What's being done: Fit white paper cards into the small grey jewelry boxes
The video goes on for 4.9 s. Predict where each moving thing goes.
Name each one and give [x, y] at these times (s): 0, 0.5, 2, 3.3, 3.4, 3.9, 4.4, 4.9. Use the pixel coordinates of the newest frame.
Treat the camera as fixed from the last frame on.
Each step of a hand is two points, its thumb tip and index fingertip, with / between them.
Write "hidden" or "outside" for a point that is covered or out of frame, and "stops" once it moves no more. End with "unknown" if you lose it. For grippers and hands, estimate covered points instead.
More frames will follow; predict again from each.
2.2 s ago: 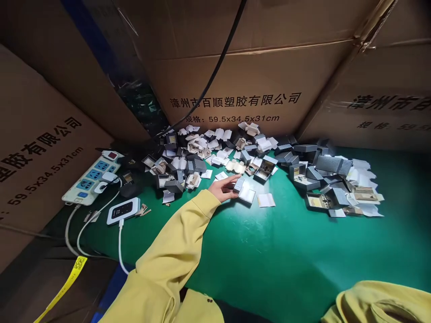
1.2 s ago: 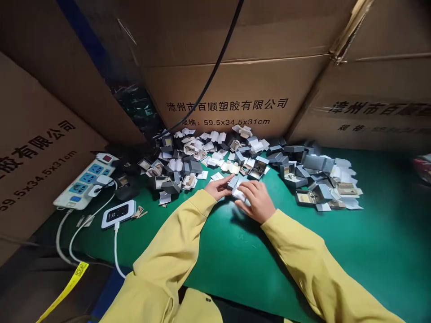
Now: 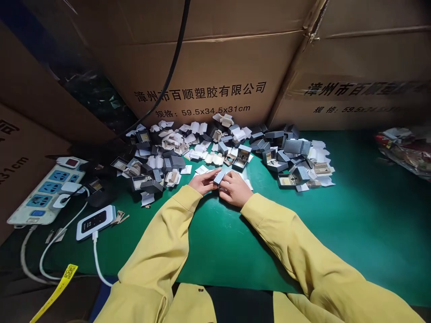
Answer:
small grey hinged jewelry box: [221, 177] [224, 172] [248, 169] [241, 164] [242, 165] [243, 166] [240, 165] [245, 157]
left hand: [219, 187]/[221, 169] [220, 183]/[220, 167] [248, 172]/[248, 166] [235, 167]/[232, 167] [235, 167]/[233, 167] [237, 166]/[239, 161] [237, 167]/[237, 161] [246, 171]/[237, 156]
right hand: [220, 190]/[216, 186] [223, 193]/[219, 182] [252, 168]/[247, 166] [245, 165]/[248, 168] [245, 165]/[248, 168] [244, 167]/[243, 167] [244, 169]/[241, 172] [244, 167]/[245, 162]

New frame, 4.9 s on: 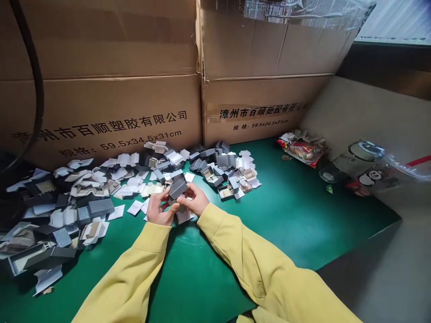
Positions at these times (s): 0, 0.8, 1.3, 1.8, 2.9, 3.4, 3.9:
small grey hinged jewelry box: [178, 188] [230, 163] hidden hidden hidden hidden hidden
small grey hinged jewelry box: [178, 181] [178, 181] [177, 192] [145, 217] [164, 201] [164, 211] [170, 207]
folded white paper liner: hidden hidden hidden [152, 228] [187, 188] [166, 201] [170, 206]
left hand: [180, 203]/[171, 189] [220, 174]/[227, 160] [155, 210]/[143, 226] [120, 213]/[149, 206] [153, 199]/[169, 199] [150, 209]/[161, 224] [153, 206]/[167, 213]
right hand: [177, 199]/[181, 192] [233, 154]/[232, 147] [180, 202]/[178, 202] [157, 219]/[149, 218] [189, 191]/[195, 187] [170, 208]/[167, 208] [169, 214]/[166, 215]

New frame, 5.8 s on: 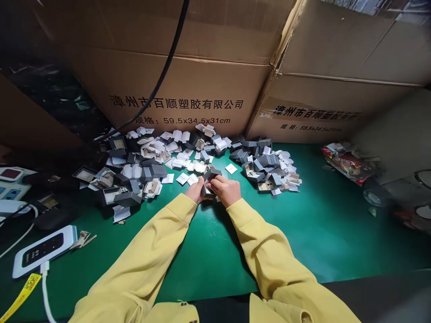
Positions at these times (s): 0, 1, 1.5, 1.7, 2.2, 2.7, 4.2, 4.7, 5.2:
small grey hinged jewelry box: [210, 181] [189, 173] [169, 183] [171, 181] [199, 184] [206, 194] hidden [204, 186] [173, 173]
folded white paper liner: [209, 186] [189, 175] [201, 177] [206, 178] [219, 180] [206, 192] hidden [203, 182] [171, 170]
left hand: [203, 176]/[211, 182] [182, 170]/[196, 170] [163, 175]/[180, 171] [168, 175]/[184, 173] [190, 183]/[201, 182] [198, 187]/[206, 188] unknown
right hand: [208, 182]/[213, 186] [226, 177]/[220, 180] [208, 185]/[212, 183] [197, 191]/[201, 185] [224, 180]/[219, 177] [214, 186]/[207, 184] [220, 202]/[208, 188] unknown

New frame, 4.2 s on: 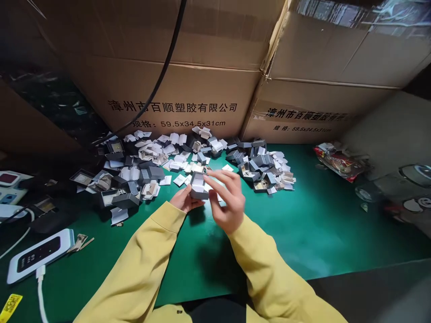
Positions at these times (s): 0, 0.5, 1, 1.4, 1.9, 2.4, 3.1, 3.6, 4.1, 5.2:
small grey hinged jewelry box: hidden [202, 186] [171, 174] [164, 172] [167, 173] [171, 174] [177, 177] [183, 180] stops
folded white paper liner: hidden [201, 182] [169, 171] [162, 169] [166, 170] [170, 171] [177, 174] [183, 180] stops
beige folded paper insert: [206, 170] [206, 170] [206, 170] [206, 170] [206, 170] [206, 170] [211, 171] [206, 178] [200, 185] [199, 187]

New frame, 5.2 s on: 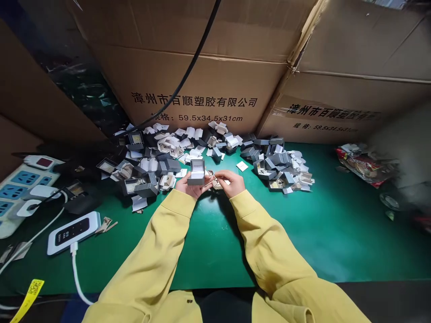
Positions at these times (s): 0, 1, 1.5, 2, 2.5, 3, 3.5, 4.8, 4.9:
small grey hinged jewelry box: [197, 173] [188, 169] [189, 170] [194, 171] [200, 177] [207, 183] hidden [203, 174] [203, 174]
folded white paper liner: [197, 170] [188, 166] [189, 167] [192, 167] [199, 174] [206, 181] hidden hidden hidden
beige folded paper insert: [215, 181] [209, 180] [209, 180] [210, 181] [233, 173] [228, 174] [222, 175] [216, 179] [215, 179]
left hand: [191, 171]/[205, 170] [181, 168]/[194, 168] [180, 168]/[194, 167] [185, 168]/[197, 168] unknown
right hand: [218, 177]/[214, 177] [213, 185]/[209, 177] [212, 186]/[210, 179] [213, 187]/[211, 179] [232, 176]/[235, 169] [227, 178]/[230, 169] [226, 182]/[227, 172] [224, 179]/[225, 184] [224, 179]/[225, 184]

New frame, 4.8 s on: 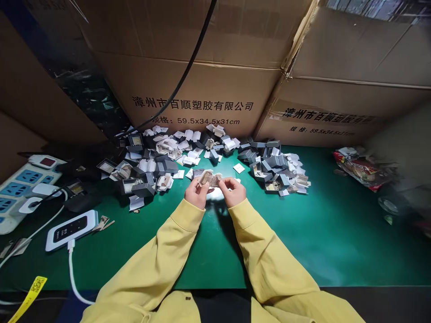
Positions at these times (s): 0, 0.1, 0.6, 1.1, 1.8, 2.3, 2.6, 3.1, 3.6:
beige folded paper insert: [211, 180] [210, 180] [209, 182] [209, 181] [208, 181] [210, 173] [204, 177] [196, 180] [210, 190]
left hand: [210, 181]/[209, 176] [209, 181]/[208, 176] [208, 179]/[207, 175] [208, 178]/[206, 175] [206, 178]/[205, 174] [216, 186]/[212, 176] [209, 183]/[207, 173] [200, 174]/[199, 173] [218, 189]/[216, 185]
right hand: [219, 181]/[220, 185] [219, 180]/[221, 185] [220, 180]/[221, 185] [218, 181]/[220, 186] [217, 182]/[219, 184] [215, 184]/[220, 185] [209, 187]/[215, 190] [201, 193]/[207, 197] [217, 187]/[214, 186]

